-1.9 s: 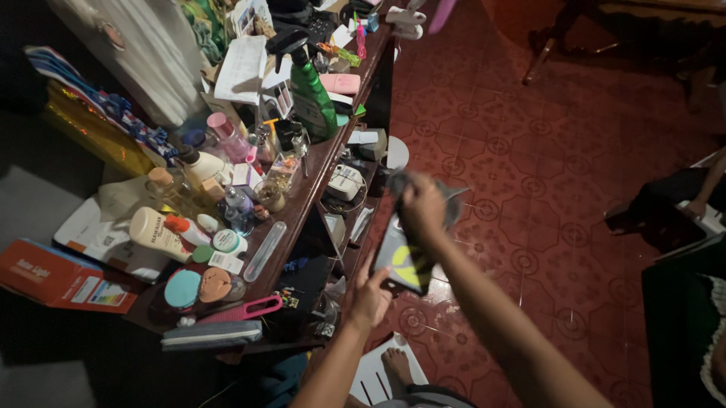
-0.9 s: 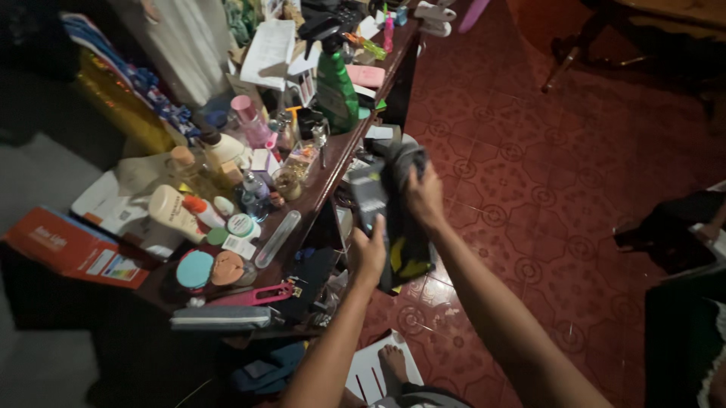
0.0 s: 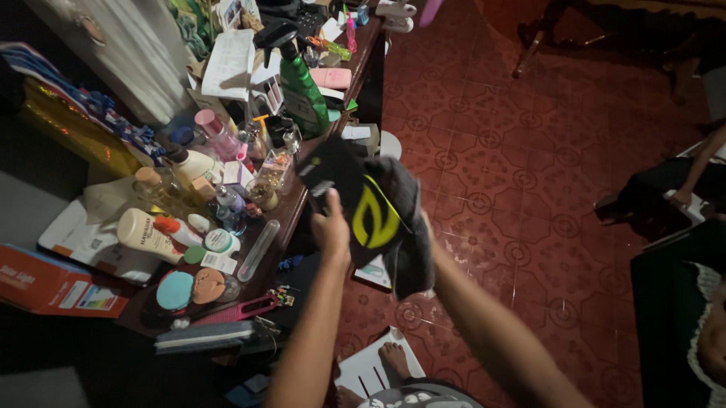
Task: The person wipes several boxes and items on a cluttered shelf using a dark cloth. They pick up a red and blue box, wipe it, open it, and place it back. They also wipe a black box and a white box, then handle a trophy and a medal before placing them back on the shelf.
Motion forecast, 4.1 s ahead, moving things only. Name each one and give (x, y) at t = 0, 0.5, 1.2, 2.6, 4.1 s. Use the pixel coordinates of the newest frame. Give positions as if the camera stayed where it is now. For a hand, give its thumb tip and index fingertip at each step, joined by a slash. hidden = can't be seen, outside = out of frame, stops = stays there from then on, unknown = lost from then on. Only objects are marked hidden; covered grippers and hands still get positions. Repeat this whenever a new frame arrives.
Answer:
black box with yellow-green leaf logo: (354, 204) (337, 180) (385, 237) (12, 313) (7, 283)
dark grey cloth: (408, 227) (400, 214) (404, 193) (242, 294) (305, 214)
left hand: (331, 189)/(334, 199) (341, 189)/(317, 195) (386, 230)/(358, 209) outside (33, 215)/outside
right hand: (401, 196)/(389, 194) (399, 202)/(410, 192) (396, 172)/(398, 160) (224, 282)/(218, 272) (300, 198)/(293, 193)

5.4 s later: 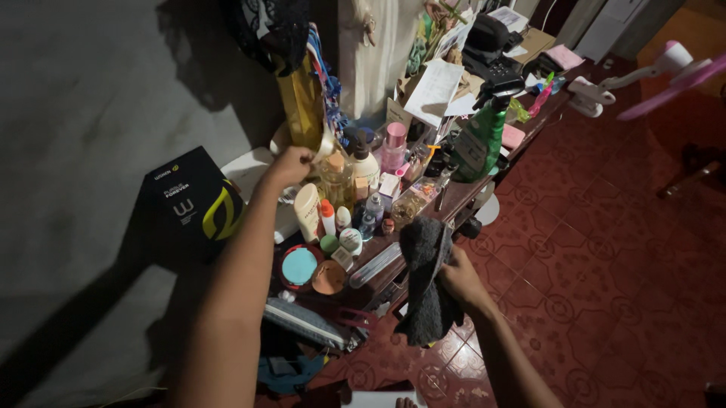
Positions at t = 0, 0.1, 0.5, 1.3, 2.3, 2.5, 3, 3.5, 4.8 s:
black box with yellow-green leaf logo: (193, 201) (193, 201) (193, 201) (193, 201) (217, 168) (375, 193) (447, 282) (448, 296) (436, 315)
dark grey cloth: (425, 278) (426, 277) (426, 275) (422, 291) (479, 303) (483, 299) (474, 317) (492, 321) (476, 310)
cream sash with gold lettering: (312, 147) (302, 155) (292, 159) stops
left hand: (314, 167)/(317, 160) (308, 177)/(313, 159) (266, 183)/(271, 178) (274, 224)/(264, 223) (214, 259)/(220, 242) (317, 265)/(322, 263) (408, 325)/(406, 320) (337, 333)/(355, 356) (423, 364)/(420, 349)
right hand: (432, 260)/(427, 247) (432, 260)/(427, 248) (431, 255)/(424, 245) (426, 272)/(417, 262) (490, 286)/(481, 281) (497, 282)/(486, 282) (480, 298)/(470, 291) (488, 299)/(480, 294) (477, 318)/(471, 299)

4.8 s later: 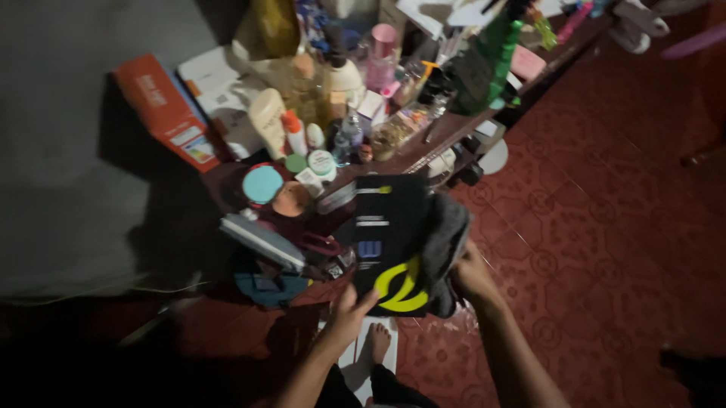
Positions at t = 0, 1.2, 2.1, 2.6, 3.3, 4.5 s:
black box with yellow-green leaf logo: (391, 245) (252, 233) (262, 239) stops
dark grey cloth: (445, 249) (362, 258) (395, 233) (401, 231) (401, 247) (476, 194)
white box with orange tape and barcode label: (225, 97) (225, 97) (225, 97) (225, 97) (223, 76) (485, 194)
left hand: (376, 290)/(377, 277) (284, 257)/(285, 255) (215, 246)/(177, 248) (243, 122)/(245, 123) (251, 105)/(238, 120) (426, 228)/(397, 178)
right hand: (444, 257)/(443, 238) (360, 247)/(353, 237) (406, 225)/(405, 207) (411, 227)/(403, 210) (409, 242)/(408, 218) (511, 216)/(507, 202)

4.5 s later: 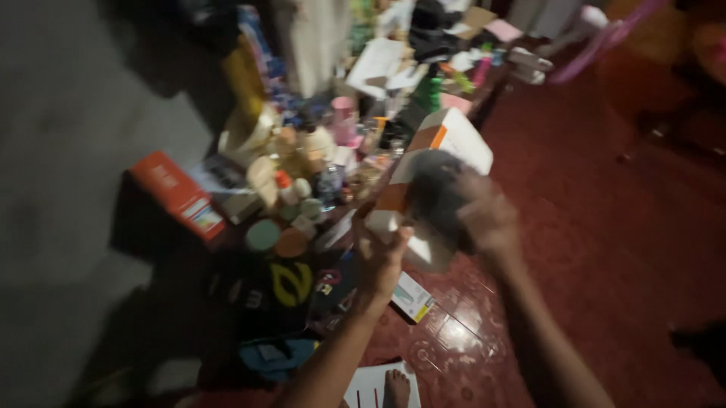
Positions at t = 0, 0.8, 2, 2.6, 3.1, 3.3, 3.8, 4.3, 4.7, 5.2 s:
dark grey cloth: (437, 198) (489, 218) (528, 225) (508, 258) (469, 317) (541, 279) (554, 257) (445, 314) (484, 284) (448, 283)
white box with orange tape and barcode label: (431, 181) (479, 258) (489, 220) (488, 223) (529, 209) (531, 241) (534, 263) (500, 224) (468, 216) (397, 200)
left hand: (405, 229)/(374, 199) (444, 271)/(435, 251) (422, 247)/(434, 241) (451, 235)/(460, 234) (485, 239)/(482, 226) (475, 267)/(469, 252) (458, 277)/(465, 267) (437, 245)/(439, 239) (415, 239)/(412, 226) (377, 239)/(346, 217)
right hand: (466, 208)/(460, 199) (467, 222)/(466, 218) (552, 213)/(551, 203) (517, 265)/(520, 249) (498, 298)/(498, 289) (567, 280)/(565, 267) (582, 228)/(553, 227) (475, 260)/(455, 255) (484, 241)/(476, 228) (428, 248)/(432, 218)

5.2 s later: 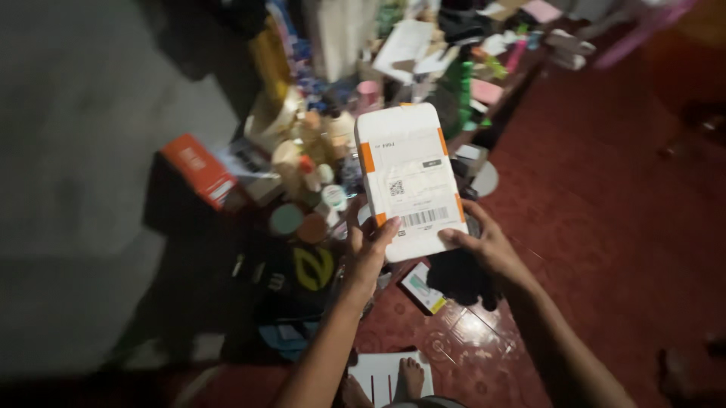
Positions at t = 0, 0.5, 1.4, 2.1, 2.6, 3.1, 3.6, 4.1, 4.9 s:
black box with yellow-green leaf logo: (286, 272) (286, 272) (286, 272) (286, 272) (282, 270) (267, 286) (196, 210) (169, 156) (170, 157)
dark grey cloth: (463, 272) (392, 269) (413, 299) (404, 290) (396, 282) (408, 275) (372, 234) (378, 211) (376, 224)
white box with orange tape and barcode label: (411, 181) (265, 219) (145, 170) (139, 163) stops
left hand: (392, 224)/(363, 201) (273, 261)/(267, 248) (173, 190)/(176, 185) (205, 248)/(197, 262) (281, 274)/(283, 272) (253, 283)/(258, 281) (183, 216)/(177, 203) (144, 150)/(134, 151) (158, 157)/(154, 160)
right hand: (444, 235)/(450, 205) (364, 253)/(360, 215) (374, 267)/(382, 265) (373, 255)/(377, 260) (362, 247)/(367, 241) (377, 241)/(380, 240) (336, 214)/(337, 207) (342, 186)/(345, 181) (342, 199)/(345, 195)

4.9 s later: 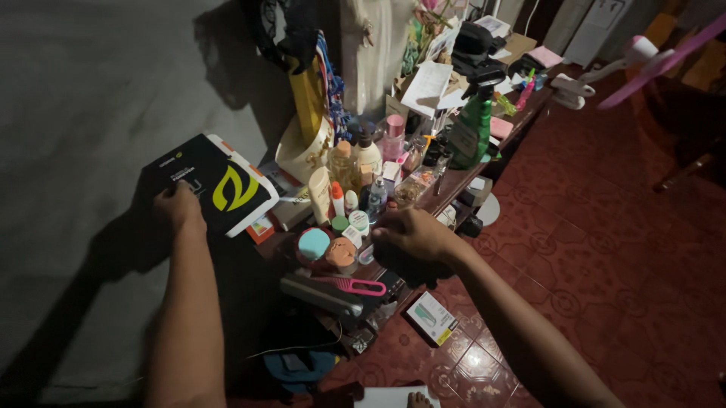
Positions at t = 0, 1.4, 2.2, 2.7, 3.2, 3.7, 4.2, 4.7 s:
dark grey cloth: (408, 258) (410, 257) (394, 216) (318, 167) (217, 186) (185, 193) (208, 178) (220, 186)
bunch of black headbands: (284, 32) (284, 32) (284, 32) (284, 32) (284, 32) (275, 21) (273, 22) (320, 58)
left hand: (182, 182)/(176, 184) (207, 201)/(212, 203) (268, 186)/(265, 190) (350, 155)/(298, 124) (217, 155)/(197, 139) (189, 168)/(163, 148) (213, 158)/(185, 132) (232, 174)/(199, 154)
right hand: (376, 233)/(377, 228) (384, 224)/(381, 223) (399, 170)/(388, 162) (314, 113)/(302, 118) (326, 70)/(340, 34) (292, 21)/outside (315, 9)/outside (364, 34)/(363, 33)

